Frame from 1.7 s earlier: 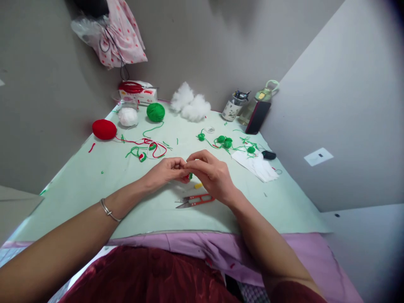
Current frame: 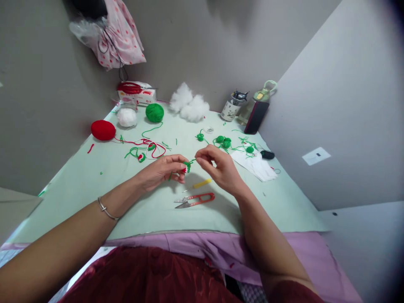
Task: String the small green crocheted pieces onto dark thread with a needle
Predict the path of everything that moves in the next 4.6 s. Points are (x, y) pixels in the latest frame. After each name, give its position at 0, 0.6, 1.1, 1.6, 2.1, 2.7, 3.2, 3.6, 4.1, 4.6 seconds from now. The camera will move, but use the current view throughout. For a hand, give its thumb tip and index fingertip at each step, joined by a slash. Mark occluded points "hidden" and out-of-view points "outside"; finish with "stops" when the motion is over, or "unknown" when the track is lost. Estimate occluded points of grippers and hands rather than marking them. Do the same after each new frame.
green yarn strand: (192, 162) (204, 154) (192, 159) (191, 159) (191, 164) (196, 161) (200, 159) (203, 156) (192, 158) hidden
right hand: (200, 159)/(197, 161) (224, 140)/(220, 141) (199, 160)/(197, 161) (200, 160)/(197, 162) (198, 163)/(194, 165) (191, 163)/(191, 164) (191, 161)/(187, 163) (227, 137)/(224, 143) (198, 160)/(195, 162) (191, 162)/(189, 165)

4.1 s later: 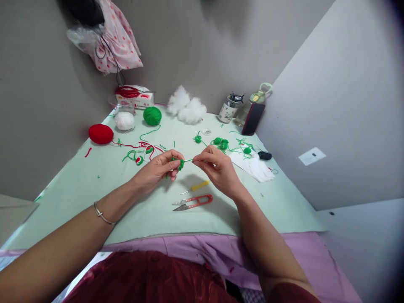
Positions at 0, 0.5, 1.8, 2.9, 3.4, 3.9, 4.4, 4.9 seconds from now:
small green and red crocheted piece: (181, 165) (182, 167) (183, 172) (175, 160) (173, 159) (173, 160) (174, 161) (176, 163)
orange thread snips: (194, 202) (194, 202) (194, 202) (186, 197) (198, 196) (190, 177) (187, 161) (188, 160)
thin metal needle: (189, 160) hidden hidden (180, 162) stops
green yarn strand: (189, 160) hidden (198, 161) (166, 176) stops
left hand: (183, 162)/(182, 162) (184, 164)/(183, 165) (187, 171)/(183, 171) (175, 158)/(178, 155) (176, 157)/(178, 154) (177, 157)/(177, 155) (178, 158)/(180, 155) (180, 159)/(183, 157)
right hand: (195, 162)/(192, 164) (188, 165)/(186, 167) (211, 142)/(212, 148) (190, 198)/(188, 200) (191, 179)/(194, 182) (194, 177)/(191, 183) (187, 162)/(187, 171) (188, 159)/(188, 168)

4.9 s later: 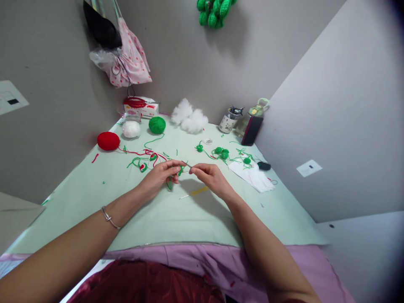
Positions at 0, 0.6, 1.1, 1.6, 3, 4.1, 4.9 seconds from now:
small green and red crocheted piece: (180, 171) (167, 158) (157, 160) (145, 162) stops
orange thread snips: (191, 168) (200, 162) hidden hidden (204, 160) stops
spool of dark thread: (264, 166) (264, 166) (264, 166) (264, 166) hidden (202, 141) (214, 148)
green yarn strand: (170, 185) (172, 173) (179, 164) (182, 165) (160, 171) stops
left hand: (183, 168)/(186, 166) (170, 151)/(168, 153) (177, 163)/(177, 160) (178, 173)/(174, 178) (213, 133)/(207, 139) (190, 144)/(186, 152) (163, 135)/(160, 139)
right hand: (191, 168)/(191, 176) (186, 171)/(184, 172) (187, 168)/(183, 169) (193, 166)/(190, 168) (249, 153)/(248, 155) (205, 141)/(200, 135) (219, 142)/(211, 147)

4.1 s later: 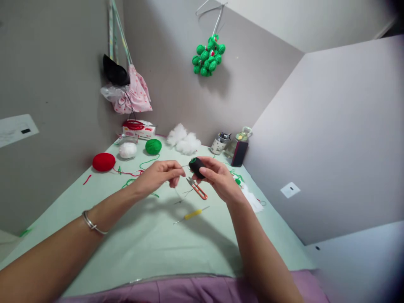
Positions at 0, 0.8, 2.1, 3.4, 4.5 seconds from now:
spool of dark thread: (197, 167) (208, 173) hidden (180, 193) (186, 191)
left hand: (186, 171)/(182, 177) (161, 160)/(158, 164) (261, 175)/(256, 172) (180, 185)/(176, 194) (183, 198)/(179, 197)
right hand: (200, 169)/(195, 162) (211, 168)/(205, 171) unknown

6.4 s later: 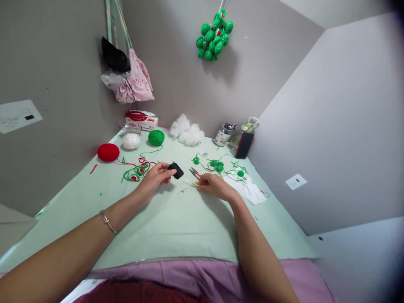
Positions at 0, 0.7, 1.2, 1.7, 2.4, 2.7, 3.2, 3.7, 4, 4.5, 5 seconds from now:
yellow crochet hook: (196, 185) (208, 173) stops
spool of dark thread: (175, 171) (186, 174) (186, 175) (182, 181) (190, 172) (208, 161) (222, 199) (266, 198) (245, 199) (235, 203) (279, 216)
left hand: (178, 170)/(172, 169) (181, 173)/(177, 172) (179, 169)/(177, 169) (180, 175)/(179, 178) (169, 159)/(167, 167) (161, 152)/(157, 164) (113, 166)/(115, 175) (96, 186)/(88, 188) (156, 191)/(150, 194) (201, 211)/(198, 220) (189, 216)/(183, 227)
right hand: (200, 187)/(200, 187) (186, 179)/(182, 172) (190, 175)/(182, 173) (182, 179)/(177, 180) (192, 172)/(189, 168) (216, 157)/(210, 161) (225, 196)/(219, 191) (276, 197)/(266, 196) (253, 196)/(242, 191) (233, 202)/(233, 191) (297, 211)/(282, 210)

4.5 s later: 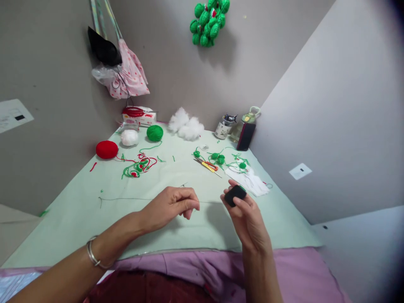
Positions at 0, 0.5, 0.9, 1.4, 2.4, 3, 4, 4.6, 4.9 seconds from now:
spool of dark thread: (235, 195) (282, 207) (263, 201) (253, 194) (244, 197) (300, 204) (316, 206) (222, 186) (201, 182)
left hand: (200, 204)/(197, 213) (189, 210)/(183, 221) (187, 199)/(182, 207) (218, 209)/(212, 213) (235, 211)/(231, 218) (185, 204)/(189, 191) (173, 204)/(177, 202) (219, 201)/(211, 176) (204, 191)/(202, 179)
right hand: (233, 195)/(233, 183) (301, 201)/(285, 201) (277, 193)/(265, 191) (268, 186)/(257, 181) (256, 191)/(248, 182) (326, 201)/(305, 198) (347, 206)/(324, 202) (229, 180)/(225, 171) (207, 177)/(202, 166)

